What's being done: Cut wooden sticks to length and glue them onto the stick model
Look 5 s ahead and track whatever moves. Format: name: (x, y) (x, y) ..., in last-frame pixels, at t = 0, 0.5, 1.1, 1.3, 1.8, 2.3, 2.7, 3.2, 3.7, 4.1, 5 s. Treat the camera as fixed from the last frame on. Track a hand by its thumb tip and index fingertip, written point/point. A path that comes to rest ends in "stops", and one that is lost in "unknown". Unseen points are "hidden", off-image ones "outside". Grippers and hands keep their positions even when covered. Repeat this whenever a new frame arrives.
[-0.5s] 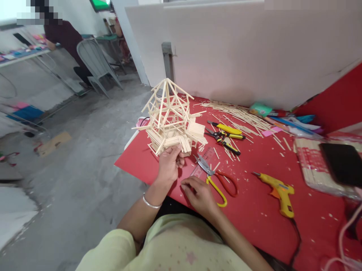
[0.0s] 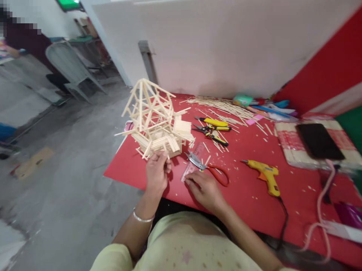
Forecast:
short wooden stick: (166, 151) (191, 164) (186, 166) (175, 162) (165, 149) (165, 147) (172, 162) (184, 162) (186, 163) (181, 171) (179, 167)
yellow hot glue gun: (266, 172) (265, 171) (265, 170) (257, 164) (222, 132) (187, 130) (249, 147) (256, 166) (255, 166) (251, 164) (257, 167)
left hand: (168, 152)/(166, 157) (193, 170)/(191, 165) (187, 168)/(186, 171) (177, 165)/(176, 169) (166, 154)/(168, 157) (165, 150)/(168, 153) (171, 166)/(173, 168) (186, 167)/(183, 174) (188, 167)/(186, 171) (186, 172)/(185, 171) (184, 169)/(184, 167)
right hand: (190, 181)/(185, 180) (268, 182)/(274, 178) (266, 180)/(272, 177) unknown

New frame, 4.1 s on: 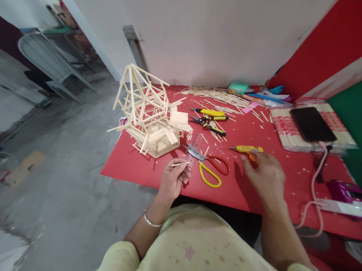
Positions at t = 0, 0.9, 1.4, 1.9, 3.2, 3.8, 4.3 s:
scissors with red and yellow handles: (204, 160) (206, 160) (203, 173) stops
left hand: (186, 164)/(184, 163) (184, 161)/(183, 159) (192, 160)/(188, 161) (195, 162)/(190, 162) (192, 160)/(189, 165) stops
right hand: (241, 159)/(246, 154) (208, 170)/(210, 155) (200, 180)/(201, 165) (198, 183)/(200, 168) (198, 182)/(201, 172) (198, 179)/(202, 166) (199, 179)/(202, 165)

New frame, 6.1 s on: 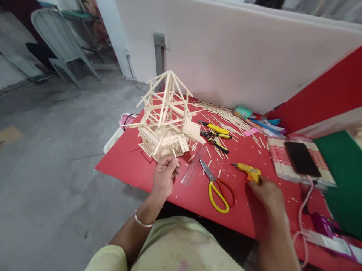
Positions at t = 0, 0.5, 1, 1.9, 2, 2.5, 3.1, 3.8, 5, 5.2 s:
short wooden stick: (175, 156) (177, 148) (176, 146) (177, 146) (177, 146) (177, 144) stops
yellow hot glue gun: (251, 172) (235, 159) (207, 135) (202, 135) stops
left hand: (177, 159)/(177, 162) (178, 152)/(180, 157) (178, 151)/(179, 155) (178, 150)/(180, 155) (178, 150)/(180, 155) (179, 149)/(180, 155) (179, 148)/(181, 153) (179, 145)/(181, 154) (179, 147)/(183, 157) (178, 146)/(183, 157)

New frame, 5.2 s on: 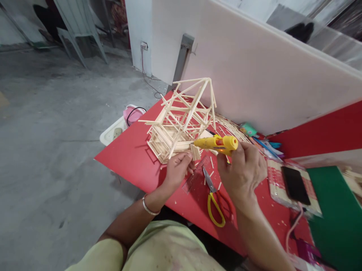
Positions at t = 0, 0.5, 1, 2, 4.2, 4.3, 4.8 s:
yellow hot glue gun: (219, 145) (218, 145) (219, 144) (220, 144) (264, 190) (278, 191) (278, 191)
left hand: (192, 153)/(193, 164) (193, 154)/(194, 166) (195, 155)/(195, 167) (193, 153)/(195, 166) (191, 162)/(199, 161) stops
right hand: (225, 151)/(231, 140) (224, 152)/(229, 140) (225, 152)/(231, 140) (225, 151)/(232, 141) (247, 193)/(255, 193) (243, 192)/(250, 186) (200, 179)/(204, 167)

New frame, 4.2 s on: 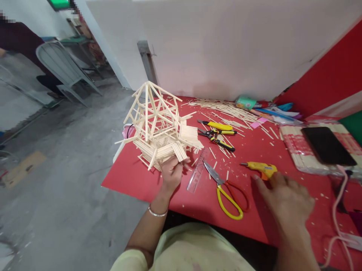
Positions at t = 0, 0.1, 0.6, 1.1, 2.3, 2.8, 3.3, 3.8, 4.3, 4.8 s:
left hand: (181, 162)/(189, 160) (181, 162)/(189, 160) (183, 163)/(189, 159) (183, 161)/(186, 168) stops
right hand: (257, 176)/(269, 172) (250, 177)/(256, 168) (190, 179)/(185, 167) (185, 177)/(181, 163) stops

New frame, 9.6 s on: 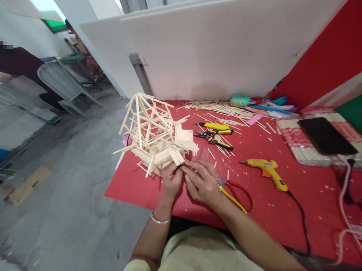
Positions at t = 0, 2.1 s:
right hand: (189, 177)/(182, 167) (307, 135)/(337, 132)

